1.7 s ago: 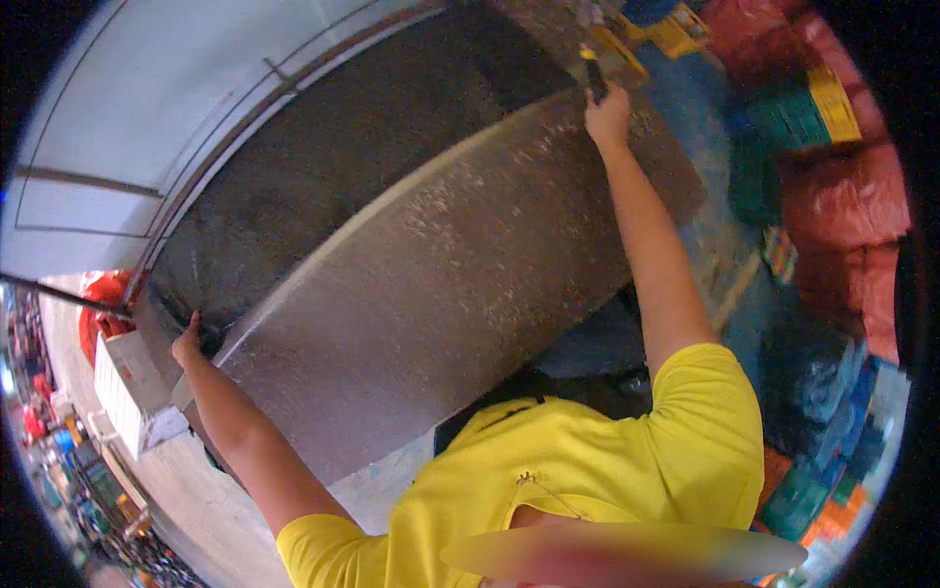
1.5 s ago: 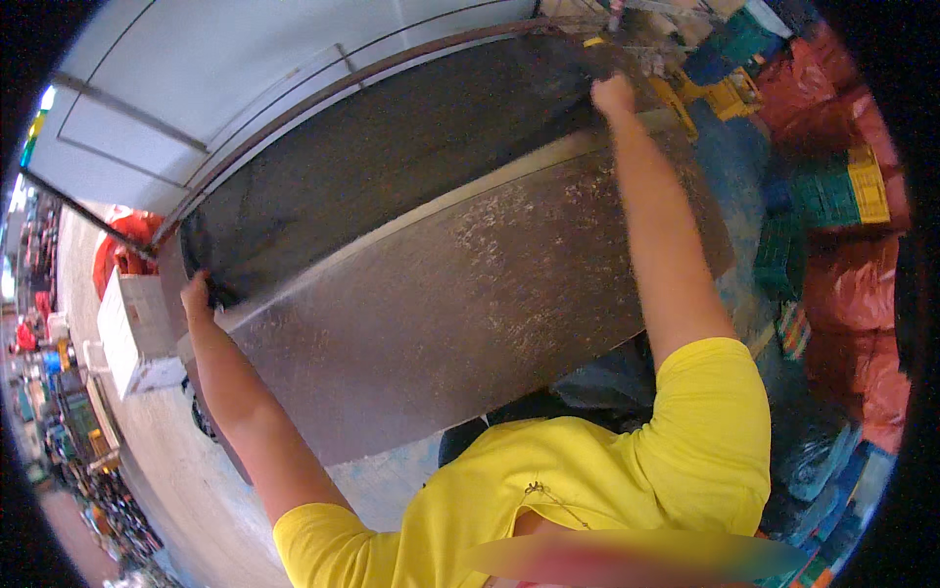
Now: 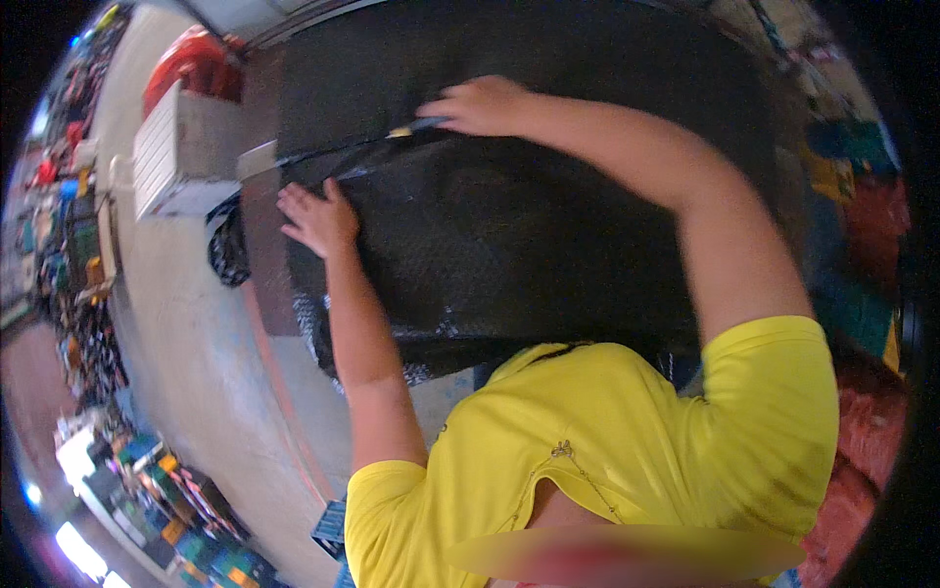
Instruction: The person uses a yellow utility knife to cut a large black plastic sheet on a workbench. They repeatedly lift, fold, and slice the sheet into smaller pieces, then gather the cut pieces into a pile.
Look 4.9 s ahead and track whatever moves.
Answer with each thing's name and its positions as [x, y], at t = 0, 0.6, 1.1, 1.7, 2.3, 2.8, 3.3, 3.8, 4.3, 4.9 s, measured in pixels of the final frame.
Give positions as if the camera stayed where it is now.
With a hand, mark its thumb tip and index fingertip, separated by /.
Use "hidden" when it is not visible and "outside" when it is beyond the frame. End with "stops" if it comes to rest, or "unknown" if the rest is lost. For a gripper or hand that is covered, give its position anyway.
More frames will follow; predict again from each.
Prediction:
yellow utility knife: [416, 126] [577, 144] [598, 385] [702, 224] [748, 89] [764, 324] [805, 276] [326, 151] [802, 203] [588, 249]
large black plastic sheet: [507, 184] [547, 214] [512, 219] [494, 38] [574, 64] [555, 188] [529, 193] [528, 170] [553, 180] [564, 239]
cut black plastic pieces: hidden hidden hidden [650, 331] [648, 366] hidden hidden hidden hidden hidden
left hand: [328, 183]/[288, 187] [528, 118]/[559, 74] [522, 96]/[540, 59] [403, 74]/[358, 56] [319, 87]/[306, 97] [330, 312]/[317, 316] [353, 162]/[309, 166] [348, 173]/[303, 177] [341, 176]/[298, 181] [531, 117]/[578, 122]
right hand: [450, 129]/[434, 119] [595, 198]/[599, 157] [587, 404]/[606, 383] [636, 393]/[655, 396] [747, 107]/[768, 118] [758, 321]/[763, 332] [775, 250]/[787, 262] [340, 151]/[333, 145] [810, 225]/[797, 196] [586, 293]/[590, 248]

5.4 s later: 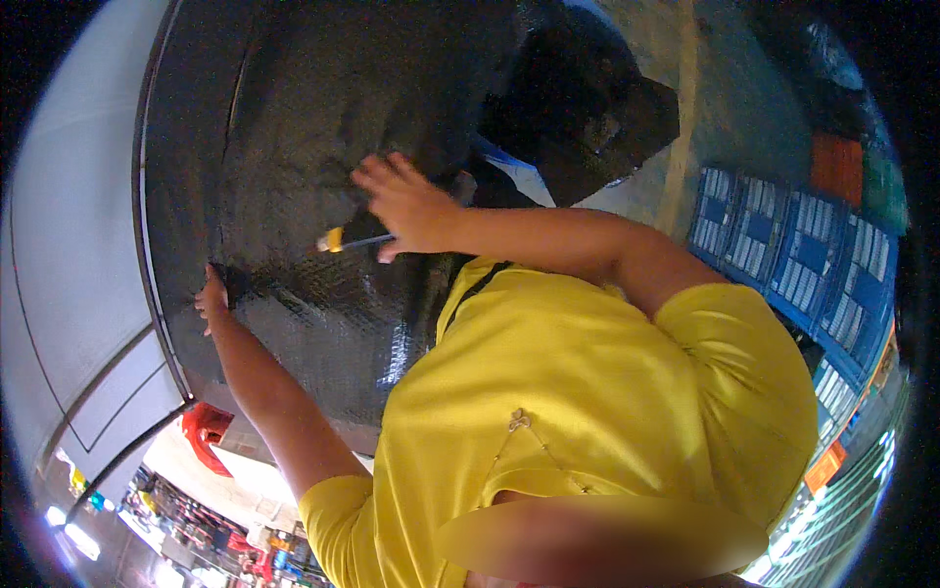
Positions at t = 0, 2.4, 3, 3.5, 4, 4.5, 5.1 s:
yellow utility knife: [350, 241] [229, 356] outside [257, 194] [491, 183] [335, 16] outside
large black plastic sheet: [294, 176] [285, 230] [300, 202] [350, 161] [349, 213] [205, 224] [223, 153]
cut black plastic pieces: hidden hidden hidden hidden hidden [543, 86] [538, 108]
left hand: [209, 270]/[196, 302] [275, 359]/[274, 390] [280, 367]/[279, 396] [244, 218]/[245, 183] [205, 269]/[186, 299] [221, 282]/[206, 314] [230, 338]/[240, 360]
right hand: [394, 252]/[385, 202] [213, 300]/[203, 295] outside [299, 191]/[258, 184] [474, 201]/[466, 161] [615, 123]/[623, 111] outside

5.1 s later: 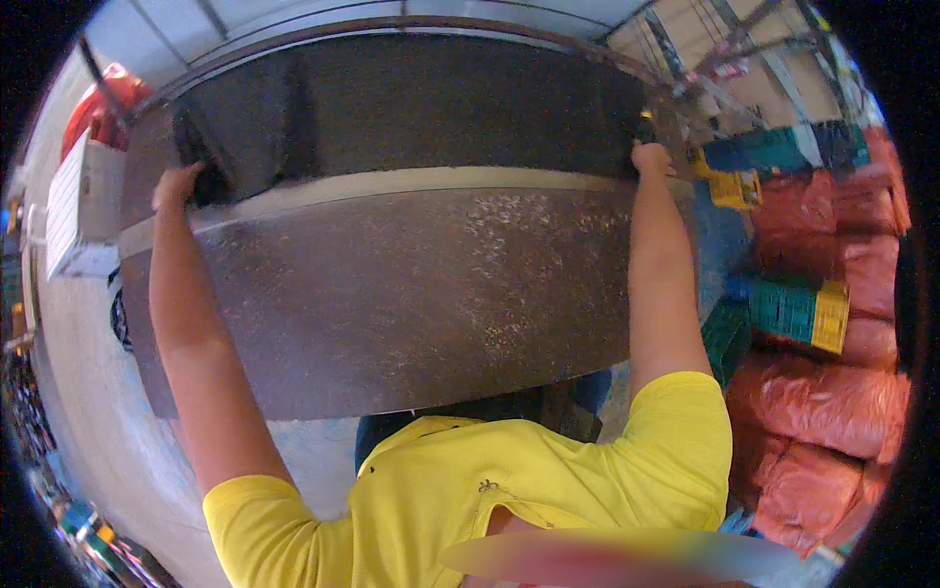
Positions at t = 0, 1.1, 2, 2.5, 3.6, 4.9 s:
yellow utility knife: [646, 128] [651, 221] [665, 242] [471, 403] [663, 325] [687, 296]
large black plastic sheet: [419, 106] [373, 248] [413, 237] [401, 280] [440, 100] [382, 245]
left hand: [205, 160]/[181, 175] [212, 251]/[174, 258] [230, 226]/[187, 204] [394, 182]/[438, 177] [202, 137]/[172, 156] [207, 248]/[170, 254]
right hand: [641, 140]/[657, 145] [620, 222]/[629, 221] [654, 264]/[658, 247] [471, 440]/[474, 407] [652, 321]/[664, 329] [675, 289]/[688, 296]

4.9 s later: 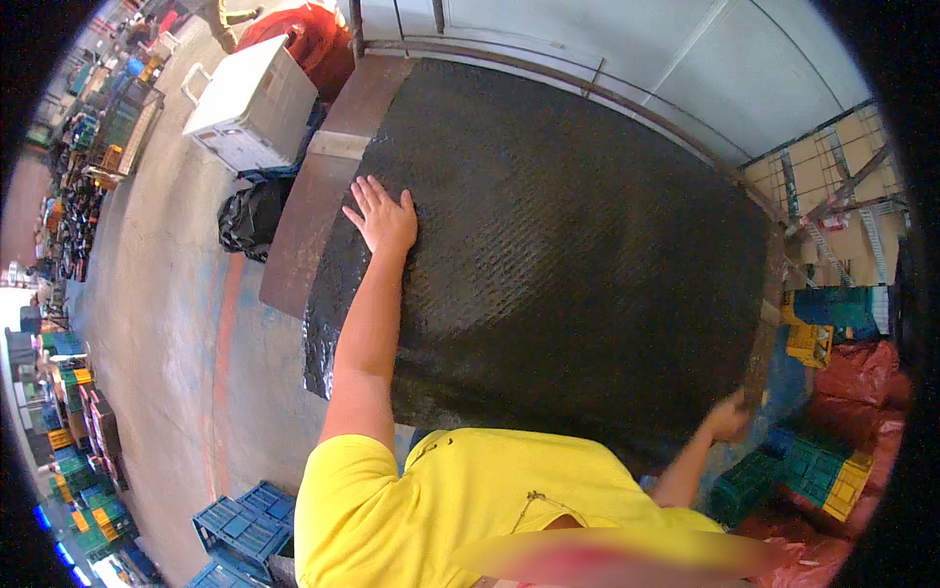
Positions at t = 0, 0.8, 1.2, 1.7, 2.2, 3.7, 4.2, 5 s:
yellow utility knife: [750, 398] [740, 310] [621, 259] [569, 475] [577, 461] [582, 450] [772, 301] [700, 464]
large black plastic sheet: [551, 265] [559, 277] [567, 287] [558, 300] [570, 140] [566, 145] [607, 174] [548, 266]
cut black plastic pieces: hidden hidden hidden hidden [586, 413] [615, 466] [599, 456] hidden
left hand: [405, 191]/[365, 176] [389, 198]/[352, 183] [567, 206]/[616, 183] [593, 205]/[615, 170] [487, 147]/[455, 114] [404, 122]/[366, 128] [409, 148]/[373, 143] [311, 332]/[289, 340]
right hand: [744, 389]/[751, 400] [752, 328]/[750, 306] [609, 295]/[624, 266] [552, 488]/[578, 482] [563, 467]/[583, 467] [567, 450]/[567, 453] [763, 304]/[773, 314] [696, 457]/[706, 465]

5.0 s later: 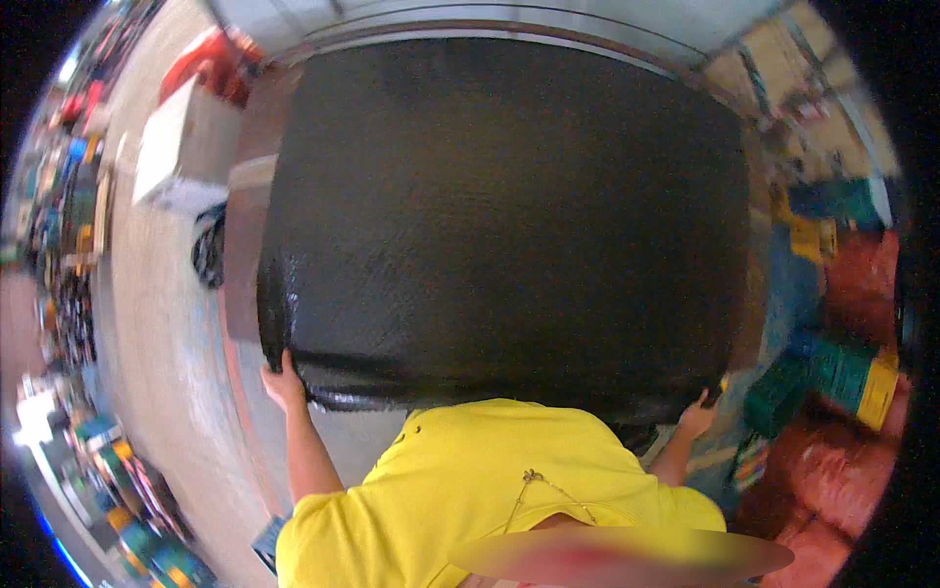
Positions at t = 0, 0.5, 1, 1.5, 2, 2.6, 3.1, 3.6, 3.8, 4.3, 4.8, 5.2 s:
yellow utility knife: [714, 394] [582, 133] [543, 177] [552, 204] [564, 440] [597, 453] [745, 180] [716, 400] [714, 391] [290, 171] [756, 248] [540, 200]
large black plastic sheet: [499, 220] [466, 232] [490, 225] [504, 257] [479, 271] [461, 102] [547, 124] [509, 240] [506, 240] [472, 244] [506, 239] [493, 272]
cut black plastic pieces: hidden hidden hidden hidden hidden [589, 403] [601, 420] hidden hidden hidden hidden hidden
left hand: [285, 352]/[271, 364] [319, 208]/[282, 205] [316, 229]/[279, 227] [495, 157]/[536, 122] [479, 114]/[488, 76] [378, 116]/[337, 98] [318, 120]/[296, 136] [300, 348]/[282, 360] [291, 291]/[266, 271] [315, 211]/[289, 201] [309, 212]/[283, 203] [503, 189]/[543, 175]
right hand: [708, 387]/[721, 393] [578, 165]/[587, 148] [574, 188]/[553, 169] [554, 249]/[560, 213] [548, 458]/[576, 444] [589, 463]/[601, 463] [737, 191]/[754, 203] [709, 392]/[716, 404] [701, 389]/[708, 400] [313, 183]/[309, 166] [768, 266]/[764, 247] [537, 231]/[548, 196]

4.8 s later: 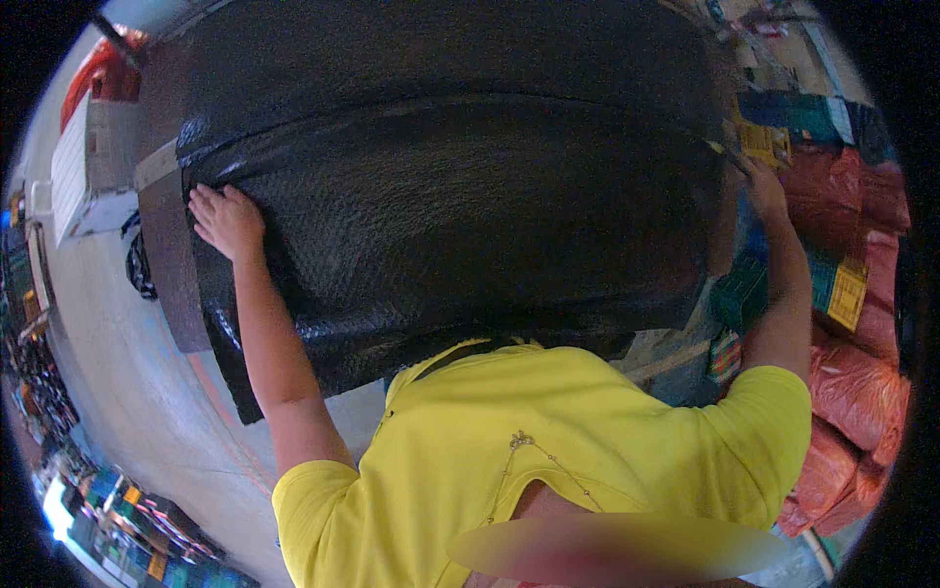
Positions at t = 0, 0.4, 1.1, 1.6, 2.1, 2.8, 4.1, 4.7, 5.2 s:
yellow utility knife: [727, 154] [495, 114] [446, 243] [622, 375] [703, 70] [692, 298] [601, 138] [547, 369] [598, 322]
large black plastic sheet: [455, 162] [450, 202] [385, 158] [432, 14] [491, 21] [448, 144] [466, 159] [438, 197] [372, 8]
left hand: [227, 184]/[197, 184] [448, 107]/[494, 86] [316, 31]/[272, 23] [288, 47]/[252, 43] [236, 55]/[224, 72] [231, 300]/[178, 291] [336, 93]/[295, 47] [440, 75]/[462, 46] [305, 47]/[261, 33]
right hand: [741, 173]/[735, 154] [496, 148]/[504, 108] [441, 283]/[483, 262] [602, 374]/[607, 385] [697, 89]/[711, 95] [679, 299]/[688, 309] [629, 171]/[640, 142] [530, 389]/[553, 370] [564, 341]/[585, 334]

